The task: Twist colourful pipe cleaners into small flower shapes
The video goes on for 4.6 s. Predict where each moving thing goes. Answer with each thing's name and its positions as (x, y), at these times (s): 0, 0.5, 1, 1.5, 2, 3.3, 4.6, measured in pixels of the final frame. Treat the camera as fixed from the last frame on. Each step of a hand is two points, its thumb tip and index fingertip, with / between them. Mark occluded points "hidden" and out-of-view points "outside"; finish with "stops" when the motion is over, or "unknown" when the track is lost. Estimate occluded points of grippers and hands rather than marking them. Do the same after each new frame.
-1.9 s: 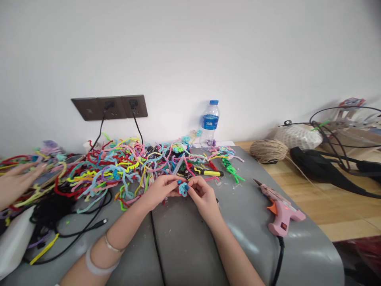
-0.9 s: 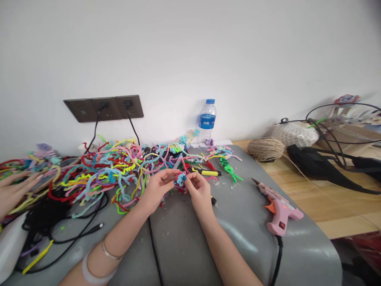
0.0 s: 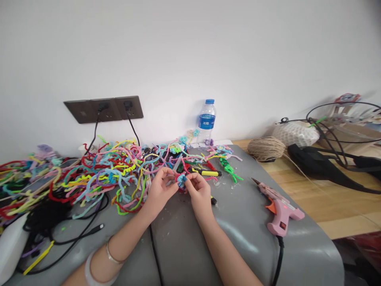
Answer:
small blue pipe cleaner flower: (182, 181) (182, 182) (180, 183) (178, 184) (179, 183) (181, 217) (180, 211)
left hand: (180, 183)/(173, 177) (180, 184)/(180, 178) (179, 186)/(182, 179) (176, 184)/(178, 172) (176, 183)/(177, 170) (177, 215)/(185, 218) (149, 173)/(153, 174)
right hand: (184, 177)/(186, 181) (185, 178)/(186, 181) (185, 181)/(183, 184) (185, 181)/(183, 181) (182, 182)/(183, 182) (204, 177)/(200, 177) (202, 179)/(200, 177)

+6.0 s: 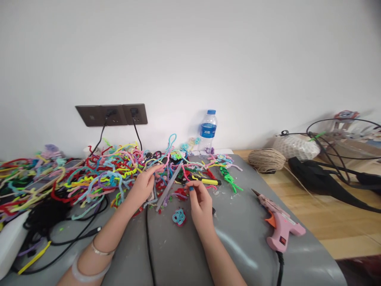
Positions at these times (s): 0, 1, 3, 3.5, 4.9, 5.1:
long mint green pipe cleaner: hidden hidden (258, 167) (243, 180) (204, 164) (225, 170)
left hand: (154, 175)/(165, 165) (155, 173)/(162, 170) (162, 176)/(160, 183) (154, 165)/(151, 157) (170, 193)/(178, 181) (169, 197)/(181, 185)
right hand: (192, 188)/(187, 187) (199, 166)/(196, 167) (251, 167)/(236, 170) (255, 172)/(252, 182) (205, 173)/(200, 176) (213, 173)/(207, 176)

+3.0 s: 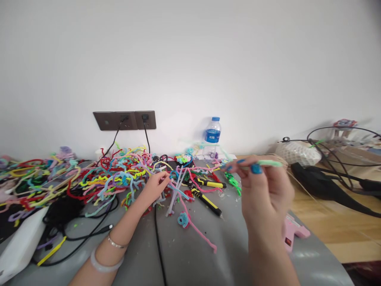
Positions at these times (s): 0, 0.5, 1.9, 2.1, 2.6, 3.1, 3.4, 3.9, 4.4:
long mint green pipe cleaner: (262, 164) (249, 178) (210, 166) (231, 172) (331, 202) (258, 184) (241, 181) (230, 185) (228, 183)
long pink pipe cleaner: (193, 226) (193, 226) (193, 226) (193, 226) (186, 202) (177, 201) (175, 198) (176, 193) (181, 196)
left hand: (170, 177)/(169, 183) (163, 166)/(160, 160) (178, 193)/(185, 183) (177, 198)/(188, 186) (175, 197)/(185, 194) (168, 190)/(174, 193) (164, 183)/(171, 177) (160, 181)/(168, 162) (163, 181)/(167, 169)
right hand: (256, 164)/(244, 167) (259, 171)/(257, 180) (212, 174)/(206, 178) (220, 175)/(213, 178) (324, 186)/(294, 202) (228, 176)/(217, 185) (216, 178)/(206, 186) (206, 182)/(196, 190) (206, 182)/(197, 190)

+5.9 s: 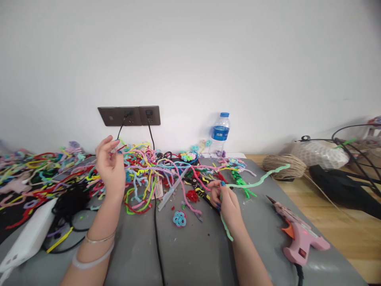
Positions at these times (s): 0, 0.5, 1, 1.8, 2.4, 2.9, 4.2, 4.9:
long mint green pipe cleaner: (241, 187) (254, 192) (302, 191) (192, 167) (190, 167) (196, 165) (190, 189) (208, 175)
right hand: (218, 181)/(209, 188) (230, 180)/(219, 184) (247, 174)/(237, 175) (198, 168)/(197, 169) (201, 169)/(198, 167) (206, 167)/(202, 168) (192, 183)/(193, 188) (203, 174)/(201, 183)

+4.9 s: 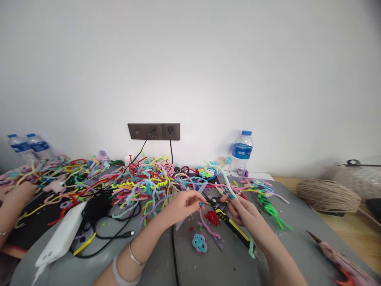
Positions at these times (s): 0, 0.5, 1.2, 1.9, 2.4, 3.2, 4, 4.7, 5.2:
long mint green pipe cleaner: (233, 196) (297, 220) (258, 244) (256, 243) (250, 238) stops
long pink pipe cleaner: (204, 222) (204, 222) (204, 222) (204, 222) (204, 222) (204, 222) (201, 206) (173, 149) (152, 144)
looped blue and lilac pipe cleaner bunch: (199, 181) (199, 181) (199, 181) (199, 181) (199, 181) (199, 181) (196, 181) (172, 161) (176, 149)
left hand: (201, 205)/(207, 204) (199, 209)/(207, 207) (198, 244)/(202, 236) (192, 240)/(203, 233) (188, 239)/(201, 245) (148, 248)/(162, 234) (182, 192)/(190, 187) (172, 169)/(170, 169) (173, 160)/(171, 152)
right hand: (229, 194)/(225, 203) (257, 208)/(244, 219) (242, 236)/(249, 271) (239, 237)/(247, 271) (233, 235)/(244, 267) (230, 238)/(245, 266) (231, 233)/(243, 265) (233, 234)/(246, 267) (233, 236)/(244, 265)

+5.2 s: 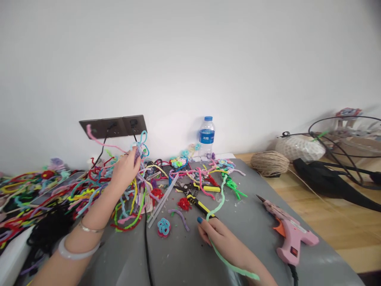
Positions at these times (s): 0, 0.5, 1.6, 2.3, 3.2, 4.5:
long mint green pipe cleaner: (210, 215) (209, 216) (206, 223) stops
looped blue and lilac pipe cleaner bunch: (141, 145) (147, 145) (148, 137) (155, 156) (156, 157) hidden
left hand: (139, 158)/(137, 150) (145, 153)/(143, 148) (140, 146)/(143, 138) (154, 153)/(156, 147) (147, 165)/(150, 167) (169, 180)/(169, 176)
right hand: (197, 219)/(208, 242) (194, 223)/(208, 245) (193, 234)/(198, 247) (190, 232)/(197, 245) (193, 232)/(197, 246) (197, 234)/(199, 246)

